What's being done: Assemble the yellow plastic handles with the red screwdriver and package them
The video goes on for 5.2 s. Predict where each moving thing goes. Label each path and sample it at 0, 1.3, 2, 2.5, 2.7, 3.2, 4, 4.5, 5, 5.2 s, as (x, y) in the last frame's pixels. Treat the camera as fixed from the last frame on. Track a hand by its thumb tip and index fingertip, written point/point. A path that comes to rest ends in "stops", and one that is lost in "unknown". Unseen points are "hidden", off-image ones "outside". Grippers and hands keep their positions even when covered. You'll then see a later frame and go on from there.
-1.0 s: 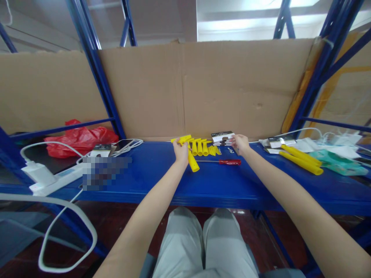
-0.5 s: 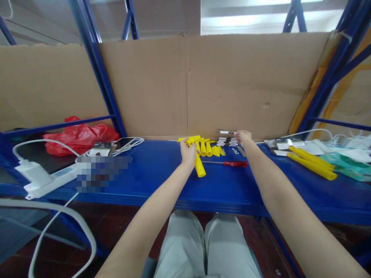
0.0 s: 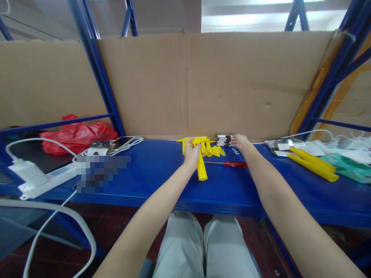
yellow plastic T-shaped scraper handle: (201, 160) (199, 159) (194, 157) (193, 159) (193, 159) (193, 158) (192, 159) (192, 158) (190, 158) (187, 158)
red-handled screwdriver: (225, 164) (225, 164) (225, 164) (224, 162) (224, 159) (228, 147) (231, 145) stops
left hand: (201, 146)/(195, 138) (200, 145)/(190, 137) (195, 140)/(196, 139) (197, 142)/(198, 139) (195, 142)/(197, 140) (192, 142)/(196, 141) (192, 142)/(197, 142) (191, 142)/(196, 142) (190, 143)/(196, 141) (189, 141)/(192, 142)
right hand: (232, 137)/(232, 135) (234, 137)/(232, 136) (231, 166)/(233, 163) (229, 167)/(232, 162) (228, 164)/(231, 158) (235, 152)/(237, 148) (238, 149)/(241, 146) stops

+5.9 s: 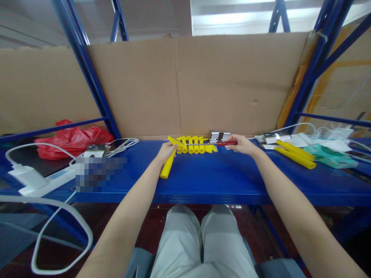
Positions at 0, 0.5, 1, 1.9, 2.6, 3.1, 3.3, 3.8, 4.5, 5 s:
left hand: (177, 146)/(178, 146) (182, 149)/(179, 149) (180, 150)/(178, 151) (181, 150)/(179, 151) (179, 151)/(179, 153) (180, 151)/(179, 153) (180, 151)/(180, 152) stops
right hand: (224, 147)/(227, 143) (221, 148)/(224, 145) (221, 147)/(225, 144) (221, 148)/(224, 144) (221, 148)/(219, 145) (220, 149)/(220, 146) (219, 147)/(220, 147) (220, 146)/(220, 146) (220, 148)/(221, 150) (220, 148)/(220, 148)

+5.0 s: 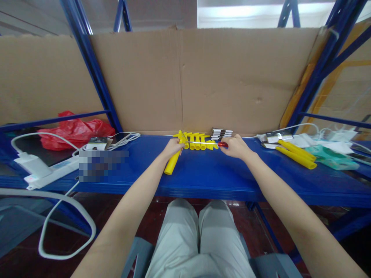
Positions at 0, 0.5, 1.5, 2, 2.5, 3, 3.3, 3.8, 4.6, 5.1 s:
right hand: (221, 146)/(221, 146) (223, 146)/(222, 145) (223, 149)/(222, 146) (223, 149)/(223, 149) (222, 150)/(222, 150) (223, 150)/(223, 149) (221, 149)/(222, 150) (222, 151)/(222, 149) (223, 151)/(223, 151) (224, 153)/(224, 153)

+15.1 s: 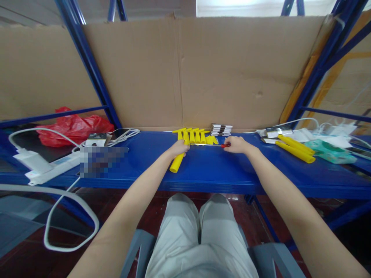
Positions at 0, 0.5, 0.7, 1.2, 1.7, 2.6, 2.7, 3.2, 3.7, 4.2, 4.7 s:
yellow plastic T-shaped scraper handle: (181, 154) (181, 153) (181, 154) (181, 154) (181, 154) (182, 154) (181, 154) (181, 154) (200, 150) (209, 148) (207, 149)
left hand: (189, 151)/(190, 147) (188, 151)/(189, 147) (188, 151)/(189, 147) (188, 150)/(189, 146) (188, 150)/(189, 146) (188, 151)/(190, 147) (188, 150)/(190, 147) (189, 148)/(191, 144) (211, 142)/(215, 138) (218, 140)/(223, 136) (214, 142)/(217, 140)
right hand: (225, 148)/(224, 148) (225, 148)/(224, 147) (225, 149)/(225, 149) (224, 149)/(224, 150) (224, 148)/(224, 148) (225, 148)/(227, 146) (224, 149)/(227, 147) (217, 154)/(222, 152) (215, 139)/(214, 138) (222, 135)/(220, 136) (227, 135)/(224, 136)

